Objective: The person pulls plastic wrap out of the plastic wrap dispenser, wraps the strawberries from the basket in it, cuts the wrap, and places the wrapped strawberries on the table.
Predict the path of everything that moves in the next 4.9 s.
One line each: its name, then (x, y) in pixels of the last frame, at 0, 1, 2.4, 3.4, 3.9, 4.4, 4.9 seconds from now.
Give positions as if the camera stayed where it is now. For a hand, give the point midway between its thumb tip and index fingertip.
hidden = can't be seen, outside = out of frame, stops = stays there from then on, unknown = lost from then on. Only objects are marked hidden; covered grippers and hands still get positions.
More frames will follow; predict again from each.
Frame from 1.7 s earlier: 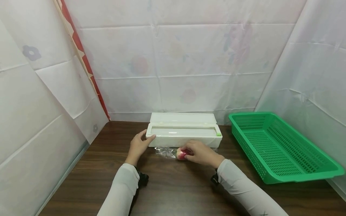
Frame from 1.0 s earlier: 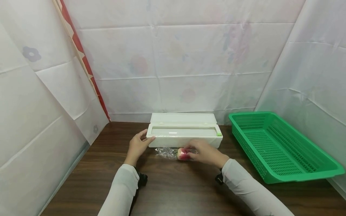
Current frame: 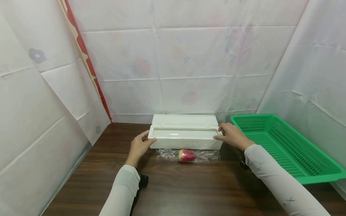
green slide cutter tab: hidden (220, 136) (218, 137) (216, 136) (213, 136) stops
right hand: (212, 135) (214, 139) (213, 140) (212, 140) (210, 139) (207, 139) (205, 138)

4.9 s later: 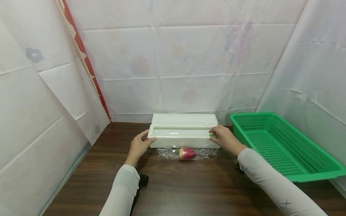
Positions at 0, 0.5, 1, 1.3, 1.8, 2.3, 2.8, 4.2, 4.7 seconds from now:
green slide cutter tab: (211, 134) (212, 135) (210, 135) (209, 135) (208, 134) (206, 135) (202, 135) stops
right hand: (205, 137) (206, 138) (205, 138) (205, 138) (204, 137) (203, 137) (202, 136) (197, 137) (196, 137)

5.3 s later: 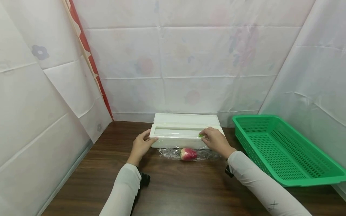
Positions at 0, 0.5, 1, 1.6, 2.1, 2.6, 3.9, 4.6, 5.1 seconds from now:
green slide cutter tab: (201, 136) (199, 135) (196, 135) (193, 135) (193, 135) (192, 135) (192, 135) (190, 135) (189, 135)
right hand: (197, 138) (195, 137) (194, 137) (193, 137) (190, 139) (189, 137) (186, 138) stops

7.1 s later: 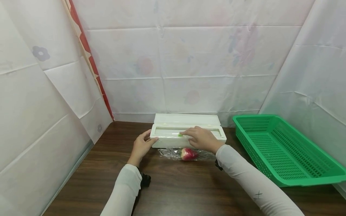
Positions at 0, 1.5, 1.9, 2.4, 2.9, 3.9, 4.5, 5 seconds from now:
green slide cutter tab: (181, 135) (180, 135) (179, 135) (176, 135) (174, 135) (170, 134) stops
right hand: (180, 136) (175, 138) (174, 137) (172, 137) (171, 137) (170, 136) (166, 135) (164, 137)

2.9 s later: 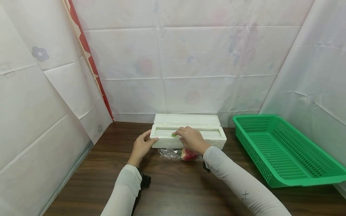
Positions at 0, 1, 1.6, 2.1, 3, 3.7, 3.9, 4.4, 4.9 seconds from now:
green slide cutter tab: (174, 135) (170, 135) (170, 135) (170, 135) (167, 135) (164, 135) stops
right hand: (171, 137) (171, 136) (166, 136) (164, 137) (163, 137) (162, 137) (162, 137) (161, 137) (159, 134)

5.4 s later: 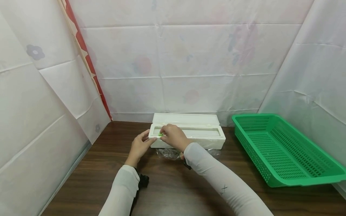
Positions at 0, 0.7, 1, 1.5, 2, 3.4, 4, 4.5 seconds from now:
green slide cutter tab: (161, 134) (159, 135) (158, 135) (157, 134) (157, 135) (152, 134) stops
right hand: (156, 137) (155, 136) (155, 136) (152, 135) (152, 136) (151, 135) (156, 130) (163, 129)

